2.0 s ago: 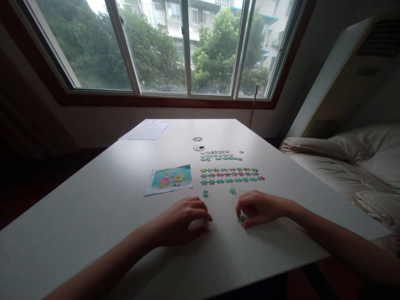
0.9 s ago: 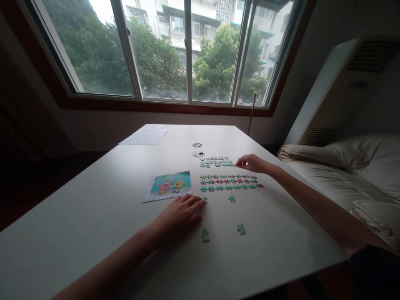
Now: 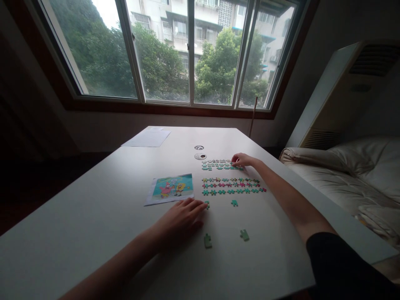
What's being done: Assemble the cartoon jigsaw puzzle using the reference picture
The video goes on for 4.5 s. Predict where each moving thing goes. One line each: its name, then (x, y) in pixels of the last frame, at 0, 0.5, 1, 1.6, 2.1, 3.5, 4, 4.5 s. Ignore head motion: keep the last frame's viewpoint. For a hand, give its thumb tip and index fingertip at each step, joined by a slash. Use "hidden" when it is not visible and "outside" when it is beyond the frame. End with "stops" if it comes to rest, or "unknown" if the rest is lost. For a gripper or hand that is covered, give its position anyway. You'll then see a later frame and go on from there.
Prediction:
green edge puzzle piece: (234, 164) (243, 182) (247, 204) stops
green edge puzzle piece: hidden hidden hidden hidden (233, 164) (258, 202) stops
right hand: (232, 167)/(233, 164) (246, 188)/(244, 185) (250, 206)/(248, 203) (252, 203)/(250, 198) (233, 164)/(232, 165) (261, 205)/(258, 203) (260, 202)/(257, 202) (257, 192)/(254, 193)

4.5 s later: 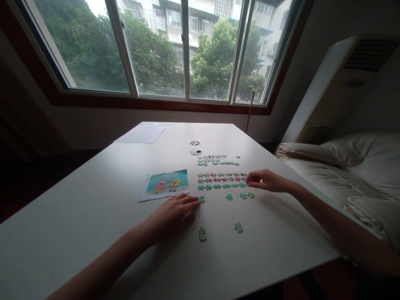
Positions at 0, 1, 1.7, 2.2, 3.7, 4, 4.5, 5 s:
green edge puzzle piece: hidden (218, 159) (218, 158) (249, 187) (257, 194) stops
right hand: (250, 186)/(248, 186) (217, 161)/(217, 160) (216, 160)/(218, 158) (252, 189)/(252, 187) (226, 165)/(225, 165) (213, 159)/(212, 159) (210, 162)/(211, 161) (212, 160)/(214, 157)

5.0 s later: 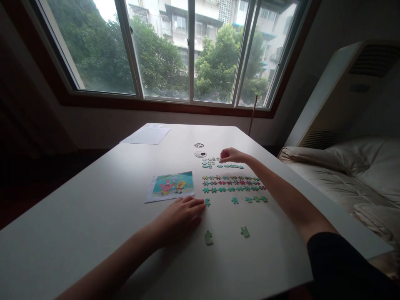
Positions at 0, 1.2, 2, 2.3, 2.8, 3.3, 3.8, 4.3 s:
green edge puzzle piece: (221, 161) (271, 198) stops
green edge puzzle piece: hidden hidden (214, 161) (214, 162) (225, 162) (275, 197) stops
right hand: (220, 163)/(221, 160) (266, 186)/(264, 187) (214, 164)/(212, 162) (214, 166)/(213, 163) (224, 166)/(224, 162) (279, 200)/(277, 196) (277, 200)/(275, 197) (260, 182)/(260, 181)

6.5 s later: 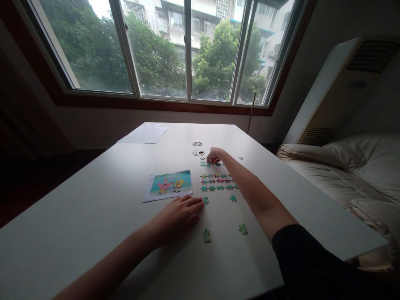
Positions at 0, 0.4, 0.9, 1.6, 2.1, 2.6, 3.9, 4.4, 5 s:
green edge puzzle piece: (209, 161) (222, 163) (274, 189) (279, 195) stops
green edge puzzle piece: hidden (203, 162) (203, 162) (203, 162) (201, 160) (200, 161) (283, 194) stops
right hand: (204, 159)/(206, 160) (222, 167)/(221, 165) (273, 190)/(271, 190) (254, 174)/(256, 174) (200, 163)/(205, 159) (198, 163)/(202, 160) (283, 196)/(282, 194) (279, 189)/(280, 189) (282, 191)/(284, 190)

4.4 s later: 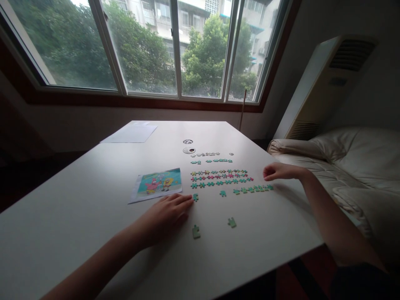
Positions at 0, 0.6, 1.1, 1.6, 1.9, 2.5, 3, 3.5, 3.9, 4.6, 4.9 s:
cartoon reference picture: (157, 184) (157, 184) (156, 188) (156, 194) (157, 196) stops
teal corner puzzle piece: (195, 197) (195, 197) (195, 197) (195, 197) (195, 197) (195, 197) (195, 197) (196, 198) (199, 202) (202, 205) (202, 205)
green edge puzzle piece: (251, 189) (251, 189) (251, 189) (251, 189) (251, 189) (251, 189) (251, 189) (251, 189) (227, 195) (220, 207) (219, 207)
left hand: (186, 214)/(196, 203) (187, 213)/(196, 202) (180, 204)/(170, 197) (169, 203)/(156, 191) (173, 210)/(159, 195) (175, 209)/(159, 195) (192, 217)/(191, 197) (196, 222)/(199, 201) (197, 224)/(203, 206) (195, 223)/(203, 213) (196, 222)/(206, 212)
right hand: (266, 182)/(267, 182) (269, 183)/(271, 183) (270, 181)/(272, 182) (272, 183)/(273, 183) (272, 184)/(273, 184) (271, 181)/(273, 183) (253, 195)/(250, 190) (253, 194)/(252, 190) (230, 198)/(228, 195) (223, 207)/(220, 203) (220, 212)/(218, 207)

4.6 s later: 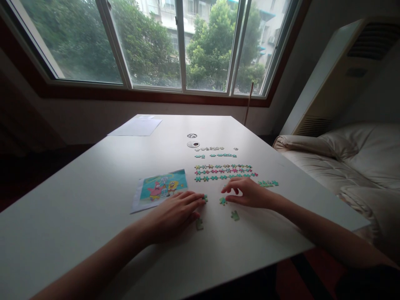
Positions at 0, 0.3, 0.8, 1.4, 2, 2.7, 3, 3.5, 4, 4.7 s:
green edge puzzle piece: (223, 201) (222, 201) (213, 199) stops
left hand: (198, 214)/(207, 205) (199, 214)/(209, 205) (204, 218)/(212, 206) (204, 221)/(213, 207) (203, 221)/(211, 206) (203, 221)/(211, 205) (203, 221)/(211, 206) (201, 219)/(209, 205) stops
right hand: (227, 200)/(224, 196) (223, 205)/(221, 200) (216, 202)/(215, 199) (215, 202)/(213, 201) (218, 201)/(213, 201) (218, 200)/(215, 198) (217, 201)/(214, 198) (243, 179)/(241, 181) (270, 187)/(262, 180) (269, 188)/(268, 182)

